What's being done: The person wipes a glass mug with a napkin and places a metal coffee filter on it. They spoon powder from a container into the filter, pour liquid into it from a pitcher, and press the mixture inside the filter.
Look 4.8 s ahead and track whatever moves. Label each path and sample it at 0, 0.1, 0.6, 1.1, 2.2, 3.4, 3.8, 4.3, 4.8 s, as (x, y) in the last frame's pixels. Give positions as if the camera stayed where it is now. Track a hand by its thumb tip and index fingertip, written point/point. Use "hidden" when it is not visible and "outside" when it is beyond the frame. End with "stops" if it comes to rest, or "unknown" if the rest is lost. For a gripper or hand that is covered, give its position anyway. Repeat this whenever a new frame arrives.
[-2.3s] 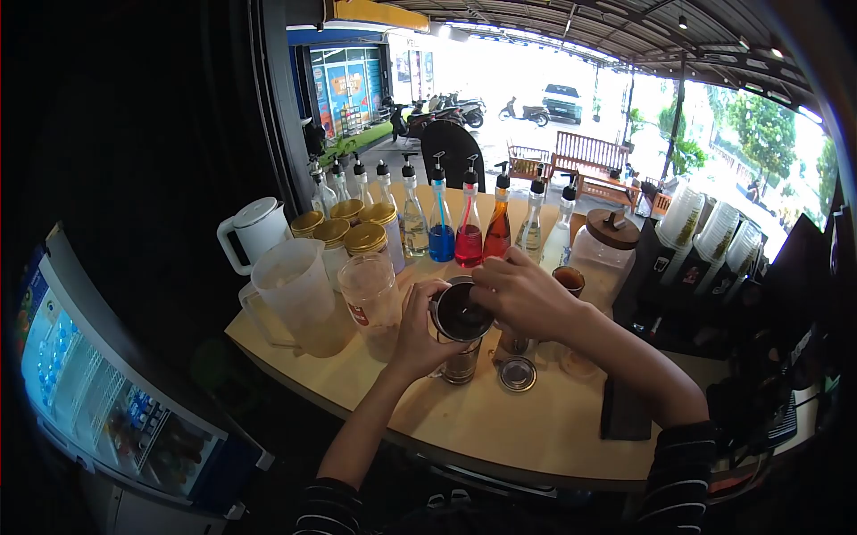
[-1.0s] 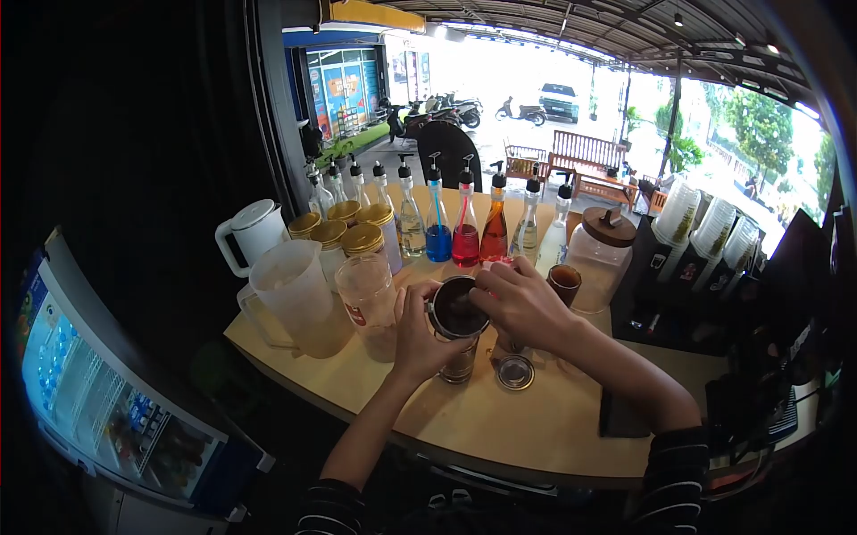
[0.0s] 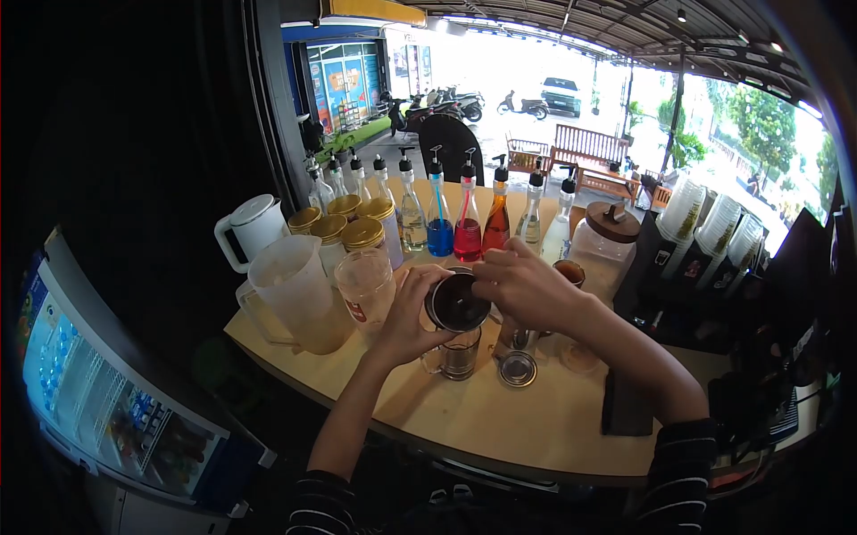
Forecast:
metal coffee filter: (458, 302) (456, 306) (452, 301) (458, 306) (454, 307) (459, 324) stops
metal spoon: (469, 296) (468, 296) (463, 297) (466, 302) (472, 293) (467, 291) (437, 291) (424, 297) (429, 299)
small steel pitcher: (517, 337) (517, 337) (517, 337) (517, 337) (517, 337) (517, 337) (526, 320) (530, 287) (488, 267)
left hand: (463, 331)/(451, 277) (464, 331)/(451, 277) (472, 325)/(440, 281) (471, 331)/(443, 282) (461, 332)/(442, 280) (469, 303)/(461, 296) (440, 290)/(436, 287) (416, 290)/(418, 288) (416, 294)/(422, 292)
right hand: (496, 302)/(487, 296) (489, 307)/(481, 302) (485, 315)/(481, 305) (492, 315)/(484, 301) (495, 296)/(488, 288) (497, 287)/(496, 279) (550, 320)/(549, 330) (558, 273)/(559, 284) (513, 240)/(516, 242)

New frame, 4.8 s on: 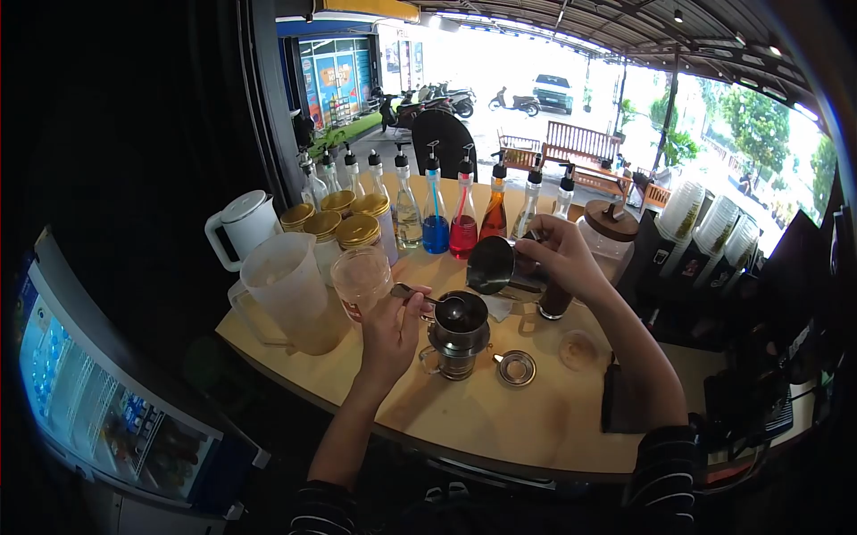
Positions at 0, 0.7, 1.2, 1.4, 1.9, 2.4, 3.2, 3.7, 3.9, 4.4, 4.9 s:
metal spoon: (431, 300) (432, 300) (432, 300) (430, 299) (419, 295) (410, 296) (417, 296) (438, 301) (432, 297) (430, 296) (444, 299)
small steel pitcher: (505, 269) (495, 270) (500, 273) (501, 273) (498, 273) (484, 264) (509, 262) (499, 267) (497, 270) (525, 277) (539, 322)
left hand: (418, 295)/(424, 292) (422, 297)/(427, 292) (421, 296)/(427, 292) (421, 297)/(427, 293) (407, 292)/(411, 288) (396, 293)/(403, 288) (404, 294)/(410, 288) (432, 300)/(437, 292) (424, 298)/(429, 289) (418, 294)/(424, 287) (433, 299)/(438, 290)
right hand: (518, 239)/(521, 240) (500, 249)/(513, 247) (502, 252)/(520, 250) (502, 254)/(520, 252) (500, 254)/(517, 251) (488, 245)/(503, 241) (513, 243)/(527, 241) (503, 249)/(521, 246) (504, 250)/(516, 247) (536, 262)/(551, 266) (553, 308)/(560, 314)

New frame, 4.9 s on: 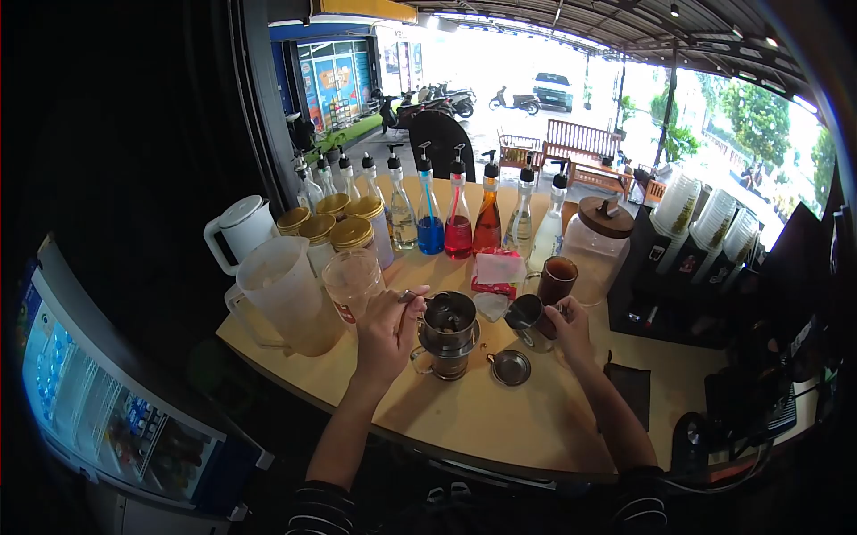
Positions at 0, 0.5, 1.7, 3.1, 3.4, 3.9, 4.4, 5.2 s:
metal coffee filter: (449, 324) (449, 324) (447, 310) (439, 301) (441, 299) (438, 296) (442, 302) (448, 312)
metal spoon: (428, 300) (433, 302) (462, 312) (457, 292) (466, 277) (464, 293) (463, 290) (446, 293)
small steel pitcher: (532, 321) (519, 325) hidden (512, 338) stops
left hand: (418, 300)/(423, 290) (424, 302)/(430, 293) (463, 336)/(433, 284) (446, 331)/(430, 273) (454, 326)/(419, 278) (452, 324)/(418, 277) (450, 331)/(432, 276) (450, 338)/(440, 278)
right hand: (546, 307)/(553, 313) (545, 323)/(548, 322) (477, 317)/(474, 310) (480, 280)/(472, 281) (471, 275)/(466, 273) (471, 284)/(469, 282) (481, 281)/(473, 282) (452, 285)/(452, 290)

